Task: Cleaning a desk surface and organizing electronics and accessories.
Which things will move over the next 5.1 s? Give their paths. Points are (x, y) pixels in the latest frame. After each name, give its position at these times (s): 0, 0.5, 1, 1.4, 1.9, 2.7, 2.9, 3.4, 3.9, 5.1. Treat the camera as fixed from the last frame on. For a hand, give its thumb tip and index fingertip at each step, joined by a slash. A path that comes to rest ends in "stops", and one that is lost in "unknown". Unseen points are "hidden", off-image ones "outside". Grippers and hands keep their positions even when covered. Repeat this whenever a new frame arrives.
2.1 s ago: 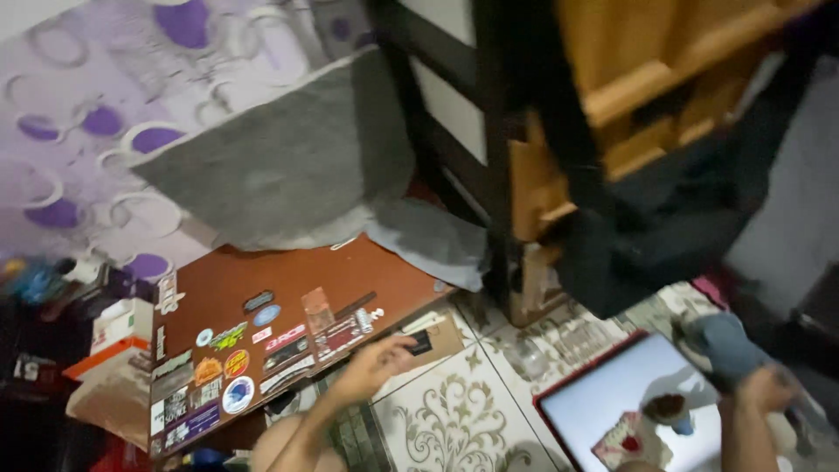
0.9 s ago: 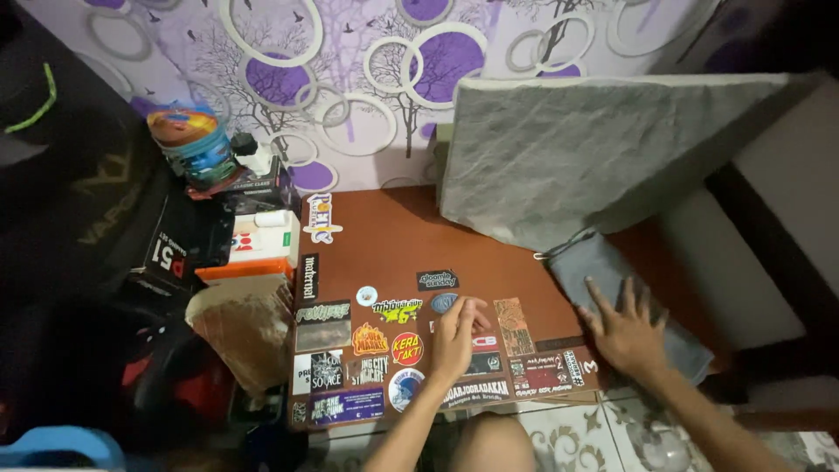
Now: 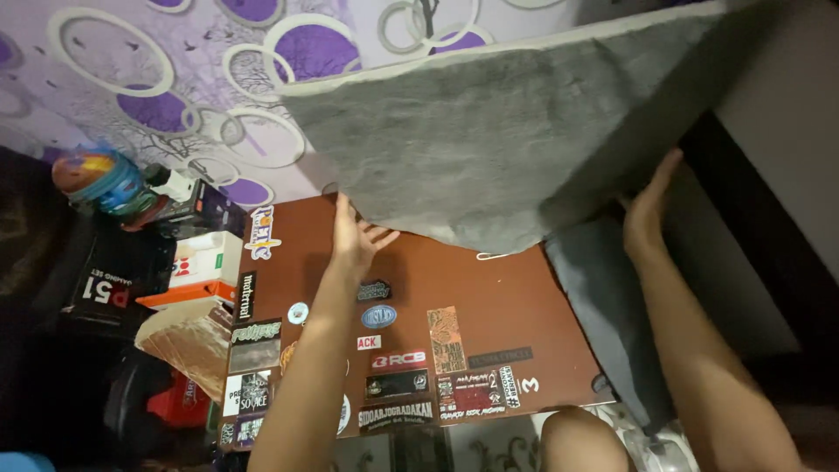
monitor with gray fabric cover: (498, 138) (496, 137) (481, 148) (433, 158) (363, 174) (308, 171) (315, 170) (310, 163) stops
gray cleaning cloth: (606, 315) (606, 315) (606, 315) (606, 315) (606, 315) (606, 315) (606, 315) (624, 329) (494, 255) (603, 189)
left hand: (343, 187)/(365, 193) (339, 189)/(363, 197) (316, 203)/(345, 200) (273, 216)/(295, 221) (208, 231)/(241, 234) (151, 257)/(197, 246) (173, 251)/(197, 253) (267, 302)/(277, 302) (452, 320)/(437, 283) (459, 328)/(443, 280)
right hand: (679, 158)/(671, 146) (687, 157)/(672, 145) (649, 170)/(647, 157) (584, 178)/(589, 156) (501, 188)/(511, 167) (422, 184)/(452, 159) (435, 182)/(464, 160) (603, 338)/(608, 290) (456, 268)/(451, 228) (576, 176)/(611, 155)

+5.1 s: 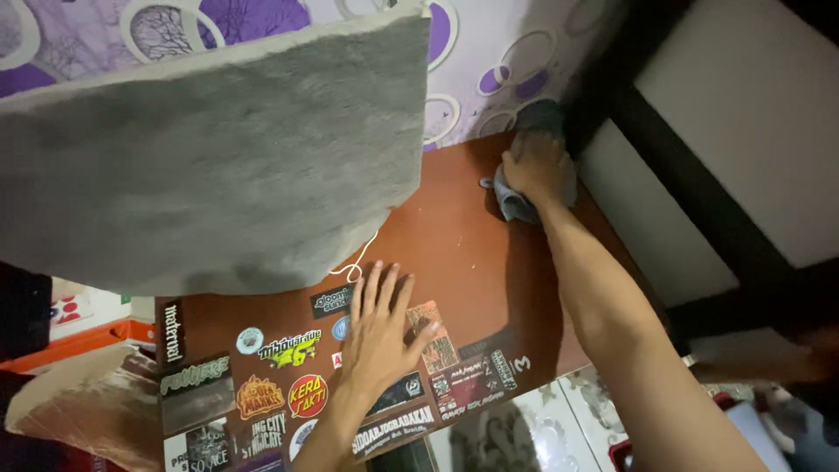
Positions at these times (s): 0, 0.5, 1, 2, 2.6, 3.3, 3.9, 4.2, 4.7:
gray cleaning cloth: (535, 164) (587, 242) (622, 330) (496, 447) (583, 346) (384, 434) outside outside outside
left hand: (435, 322)/(407, 274) (434, 318)/(409, 270) (431, 320)/(412, 272) (381, 351)/(361, 314) (285, 390)/(253, 363) (261, 395)/(249, 367) (260, 393)/(252, 368) (263, 398)/(255, 371) (260, 401)/(251, 378)
right hand: (507, 154)/(534, 132) (552, 228)/(597, 205) (595, 308)/(631, 280) (488, 418)/(532, 393) (553, 374)/(576, 336) outside/(362, 459) outside outside outside/(763, 453)

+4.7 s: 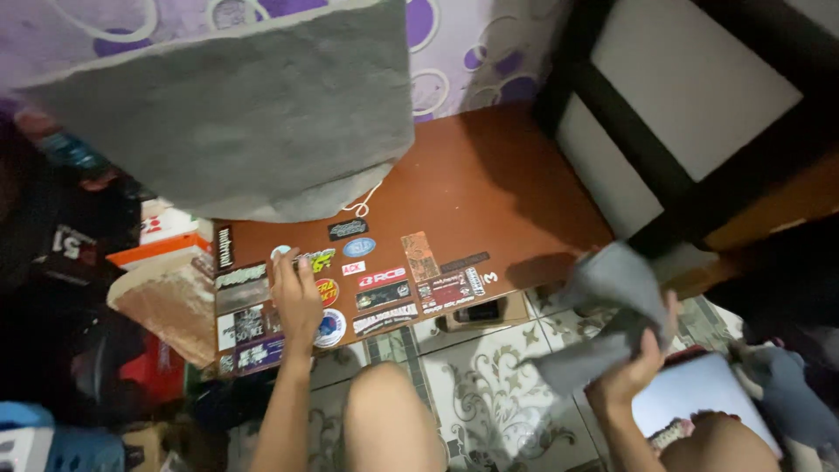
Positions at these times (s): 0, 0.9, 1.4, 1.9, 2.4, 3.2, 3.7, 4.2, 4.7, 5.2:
monitor with gray fabric cover: (249, 115) (249, 115) (249, 115) (249, 115) (249, 115) (277, 114) (329, 101) (387, 84) (403, 80) (402, 77)
gray cleaning cloth: (610, 315) (471, 273) (453, 426) (442, 429) hidden hidden hidden hidden hidden hidden
left hand: (302, 261)/(296, 251) (322, 265)/(307, 256) (344, 263)/(327, 257) (327, 264)/(312, 254) (182, 216)/(178, 211) (136, 180)/(158, 193) (177, 164)/(199, 170) (232, 147)/(248, 151) (241, 135)/(260, 143) (247, 136)/(266, 143)
right hand: (647, 331)/(665, 290) (465, 318)/(457, 285) (463, 431)/(460, 400) (449, 389)/(441, 379) (423, 169)/(419, 159) (419, 98)/(411, 114) (463, 92)/(446, 111) (513, 77)/(488, 96) (517, 76)/(501, 95) (517, 71)/(497, 90)

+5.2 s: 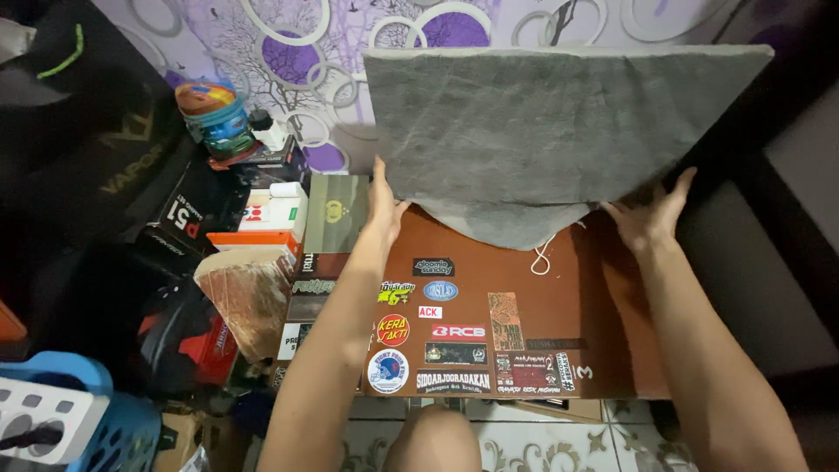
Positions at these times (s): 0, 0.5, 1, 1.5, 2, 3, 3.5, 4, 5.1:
monitor with gray fabric cover: (544, 134) (542, 135) (525, 113) stops
olive green box: (334, 212) (334, 212) (334, 212) (296, 214) (254, 200) (249, 218) (291, 205) (295, 218) (304, 220)
small white box: hidden hidden hidden hidden (313, 193) (323, 201) (291, 216) (311, 216) (325, 221)
yellow cylindrical can: hidden hidden (366, 176) (366, 176) (366, 176) (366, 176) (366, 176) hidden (282, 115)
left hand: (377, 157)/(388, 165) (378, 153)/(390, 162) (362, 222)/(333, 202) (349, 238)/(318, 213) (300, 230)/(286, 219) (270, 245)/(264, 233) (293, 233)/(302, 227) (315, 227)/(302, 229) (332, 232)/(313, 232)
right hand: (698, 168)/(653, 175) (696, 167)/(654, 179) (536, 244)/(541, 232) (373, 213)/(346, 182) (329, 180)/(316, 146) (319, 220)/(330, 179) (298, 239)/(301, 211) (367, 184)/(365, 170) (298, 130)/(281, 91)

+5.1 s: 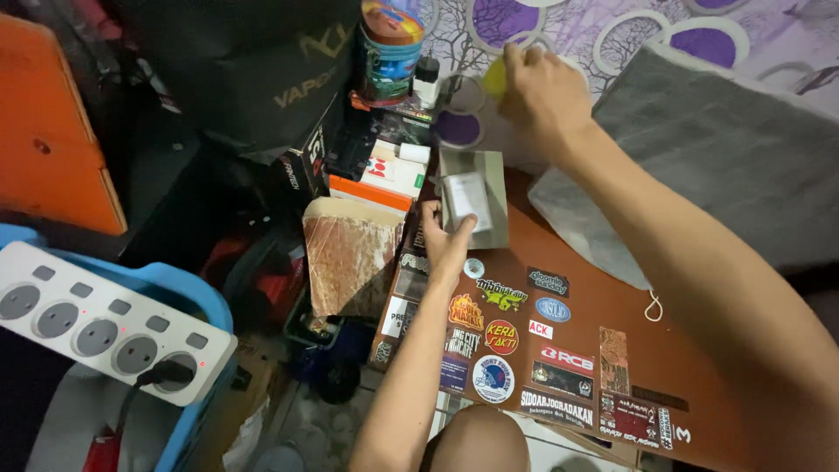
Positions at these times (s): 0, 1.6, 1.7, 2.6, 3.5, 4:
olive green box: (475, 199) hidden hidden outside outside outside
small white box: (467, 202) hidden hidden outside outside outside
yellow cylindrical can: (496, 79) hidden hidden outside hidden hidden

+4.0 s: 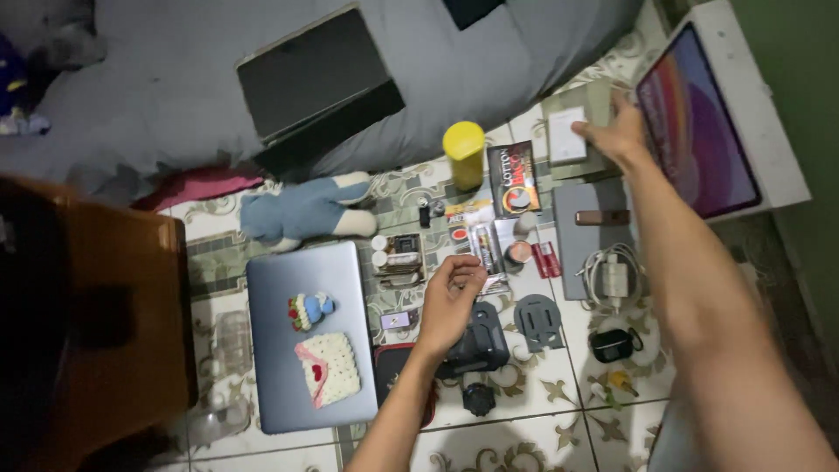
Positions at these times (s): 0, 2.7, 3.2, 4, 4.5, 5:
olive green box: (579, 131) hidden hidden hidden hidden (526, 196)
small white box: (566, 135) hidden hidden hidden hidden (519, 196)
small black device: hidden outside outside outside outside (337, 442)
small white bottle: outside outside hidden hidden outside (361, 449)
left hand: (481, 274)/(478, 263) outside outside outside outside outside/(319, 443)

